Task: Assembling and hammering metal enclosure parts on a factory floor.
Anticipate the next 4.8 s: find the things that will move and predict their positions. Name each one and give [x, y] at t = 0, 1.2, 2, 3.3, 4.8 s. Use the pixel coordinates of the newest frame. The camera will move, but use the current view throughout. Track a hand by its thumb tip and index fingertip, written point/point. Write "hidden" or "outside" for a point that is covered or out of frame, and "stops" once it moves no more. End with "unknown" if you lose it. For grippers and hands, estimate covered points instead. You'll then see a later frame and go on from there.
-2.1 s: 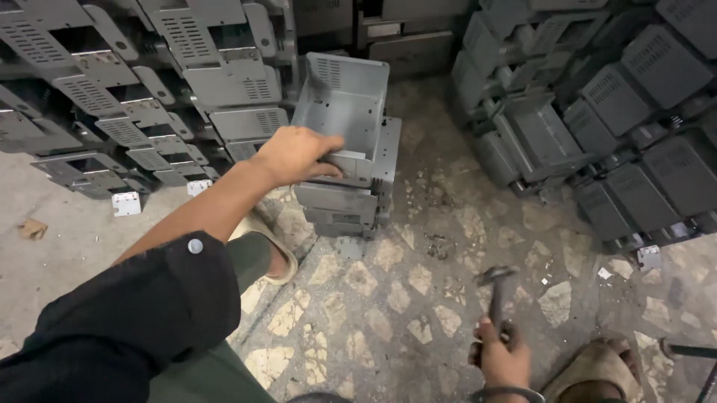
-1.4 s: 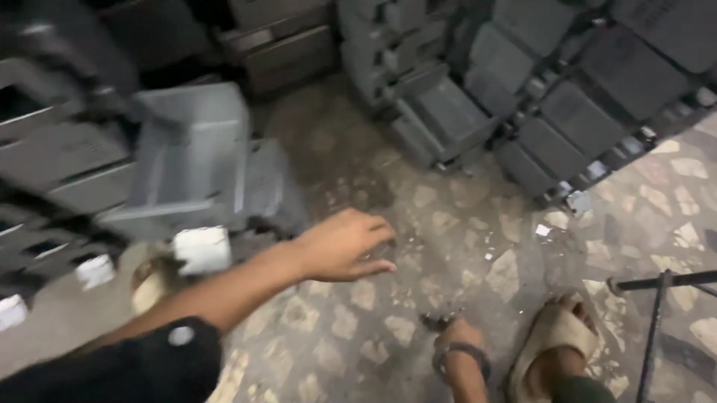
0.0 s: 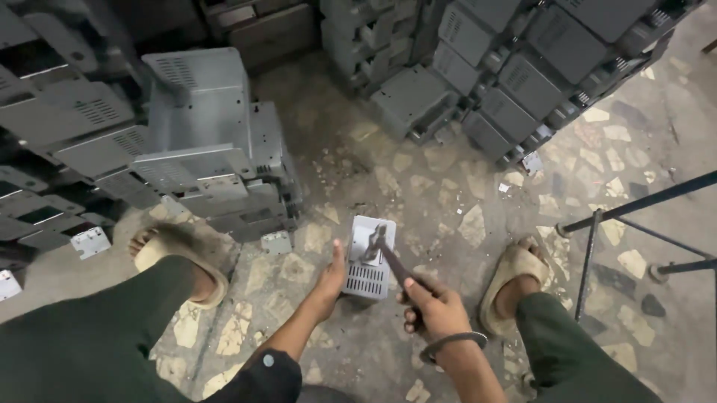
metal hammer with dark handle: [392, 260] [431, 276] [421, 269] [395, 275] [418, 257]
gray vented metal enclosure: [369, 259] [347, 238] [345, 239] [342, 236] [352, 253]
left hand: [335, 245]/[358, 263] [336, 229]/[340, 240] [339, 228]/[339, 240] [331, 229]/[333, 235] [341, 236]/[338, 245]
right hand: [412, 283]/[406, 280] [416, 301]/[431, 285] [409, 295]/[424, 277] [378, 302]/[400, 281] [406, 283]/[422, 263]

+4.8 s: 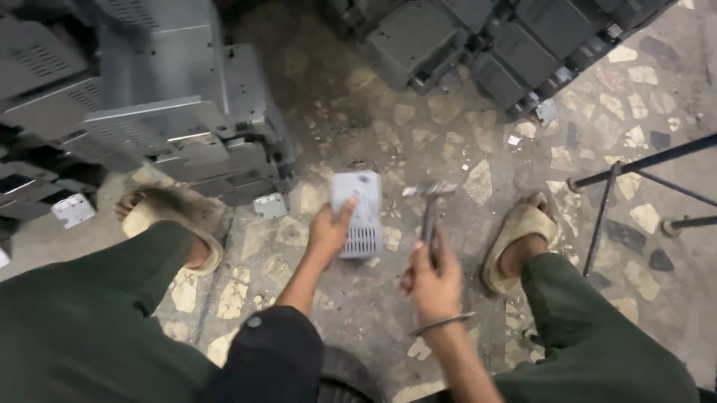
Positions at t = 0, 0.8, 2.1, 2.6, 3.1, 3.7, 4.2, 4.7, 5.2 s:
metal hammer with dark handle: [429, 216] [473, 180] [436, 198] [422, 221] [419, 226] [384, 238] [466, 215] [466, 220] [456, 232]
gray vented metal enclosure: [356, 215] [368, 234] [362, 227] [358, 230] [359, 228] [326, 228] stops
left hand: [343, 196]/[339, 207] [359, 217]/[346, 224] [352, 213]/[338, 222] [328, 221]/[333, 216] [374, 246]/[365, 238] [303, 189]/[321, 194] [297, 211]/[298, 220] [300, 213]/[298, 219] [304, 210]/[305, 219]
right hand: [418, 244]/[434, 222] [454, 206]/[464, 188] [422, 220]/[430, 202] [414, 240]/[418, 223] [415, 244]/[419, 230] [391, 260]/[389, 244] [423, 242]/[423, 248] [435, 248]/[442, 252] [424, 257]/[432, 266]

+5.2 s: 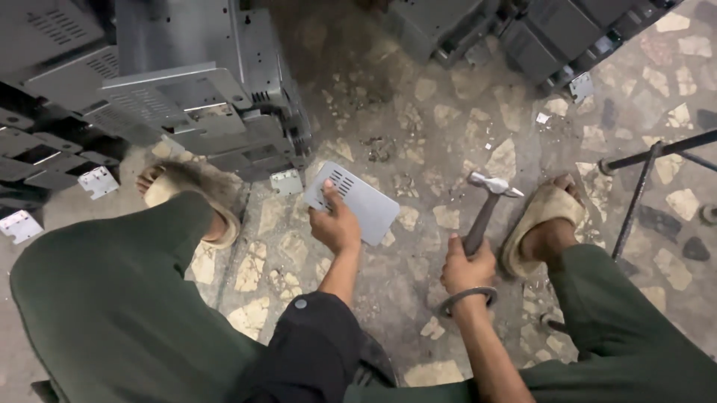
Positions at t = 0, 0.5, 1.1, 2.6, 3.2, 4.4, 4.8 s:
metal hammer with dark handle: [485, 213] [461, 215] [454, 210] [446, 216] [433, 166] [453, 140] [441, 138]
gray vented metal enclosure: [354, 204] [354, 200] [357, 203] [367, 196] stops
left hand: [329, 181]/[329, 190] [328, 180]/[329, 185] [332, 180]/[333, 185] [349, 165]/[347, 169] [368, 168]/[359, 174] stops
right hand: [449, 237]/[456, 246] [441, 242]/[452, 246] [439, 241]/[447, 244] [425, 240]/[441, 252] [439, 196]/[452, 189] [442, 172]/[457, 171] [443, 174]/[456, 164]

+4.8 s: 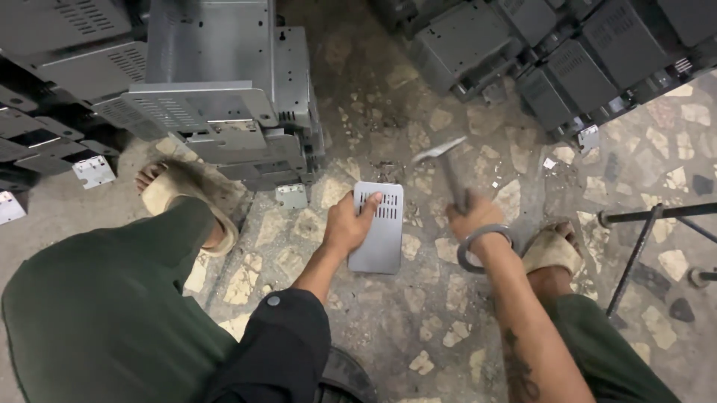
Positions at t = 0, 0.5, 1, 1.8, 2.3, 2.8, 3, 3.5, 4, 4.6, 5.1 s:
metal hammer with dark handle: [451, 176] [434, 205] [462, 225] outside outside outside outside [430, 188] [453, 196] [451, 198] [462, 260]
gray vented metal enclosure: [376, 228] [372, 229] [375, 224] outside [213, 27] [218, 15] [224, 11] [202, 19] stops
gray vented metal enclosure: [463, 44] [463, 44] [463, 44] [463, 44] [463, 44] [463, 44] [463, 44] [463, 44] [438, 38] [420, 117] [397, 161]
gray metal enclosure with bracket: hidden hidden hidden hidden hidden hidden hidden hidden [499, 32] [451, 123] [421, 177]
left hand: [379, 194]/[367, 198] [377, 196]/[366, 202] [385, 198]/[355, 198] outside outside/[114, 13] outside/[158, 3] outside/[163, 1] [392, 57]/[387, 26] [471, 95]/[468, 85] [409, 154]/[410, 152] [398, 188]/[387, 177]
right hand: [450, 210]/[463, 202] [436, 235]/[449, 232] [451, 258]/[465, 254] outside/[348, 6] [242, 7]/[254, 10] [268, 36]/[285, 48] [271, 39]/[287, 49] [429, 200]/[434, 197] [461, 209]/[461, 206] [460, 212]/[465, 209] [477, 274]/[472, 259]

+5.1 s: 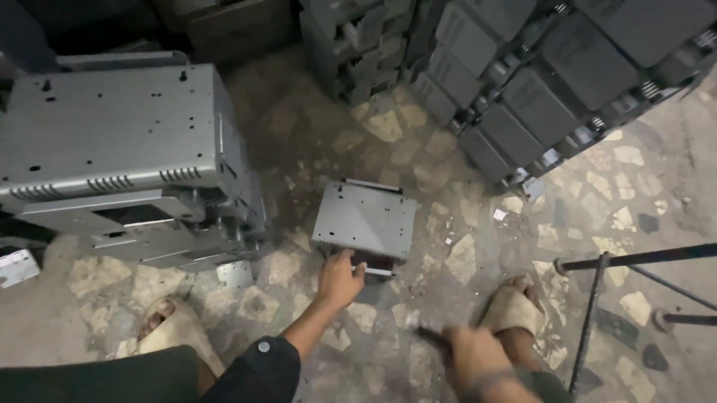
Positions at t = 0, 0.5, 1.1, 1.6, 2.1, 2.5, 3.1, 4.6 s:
metal hammer with dark handle: [432, 338] [391, 388] [439, 358] [363, 363] [375, 300] [360, 281] [376, 249] [381, 349]
gray vented metal enclosure: [365, 219] [365, 212] [328, 264] [316, 299] [295, 316] [294, 312] [296, 314] [299, 292]
gray metal enclosure with bracket: [375, 272] [368, 228] stops
left hand: [362, 262]/[351, 251] [356, 209]/[360, 218] [314, 209]/[324, 221] [297, 258]/[316, 270] [281, 280]/[271, 291] [291, 286]/[274, 289] [287, 285]/[276, 291] [267, 279]/[265, 284]
right hand: [449, 353]/[443, 335] [403, 397]/[399, 383] [454, 361]/[458, 358] [381, 390]/[378, 374] [393, 329]/[379, 331] [364, 310]/[375, 279] [362, 283]/[378, 257] [366, 385]/[387, 356]

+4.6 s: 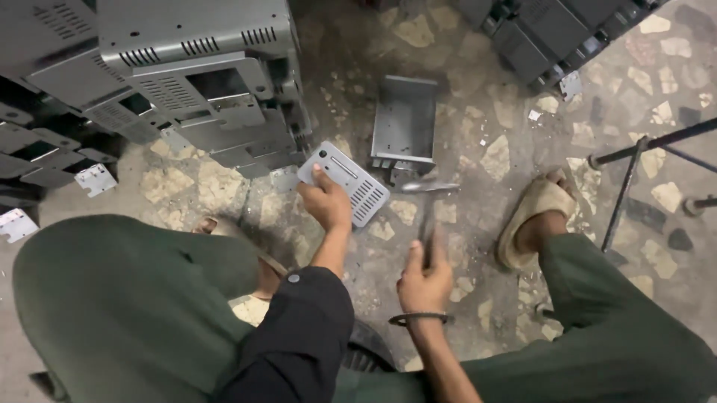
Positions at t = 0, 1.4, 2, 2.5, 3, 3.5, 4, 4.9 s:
metal hammer with dark handle: [428, 215] [416, 216] [428, 214] [432, 218] [419, 214] [440, 201] [439, 203] [421, 208]
gray vented metal enclosure: [344, 184] [344, 183] [338, 173] [372, 207] [370, 208] [350, 216] [356, 214] [364, 203]
left hand: [316, 166]/[313, 176] [315, 168]/[314, 180] [374, 211]/[371, 202] [352, 169]/[361, 170] [375, 223]/[353, 175] [358, 170]/[357, 179] [365, 166]/[360, 177] [333, 170]/[343, 191]
right hand: [415, 243]/[432, 223] [405, 240]/[419, 220] [419, 234]/[427, 218] [422, 242]/[439, 226] [409, 238]/[420, 219] [429, 226]/[443, 208] [428, 226]/[443, 209] [413, 233]/[424, 215]

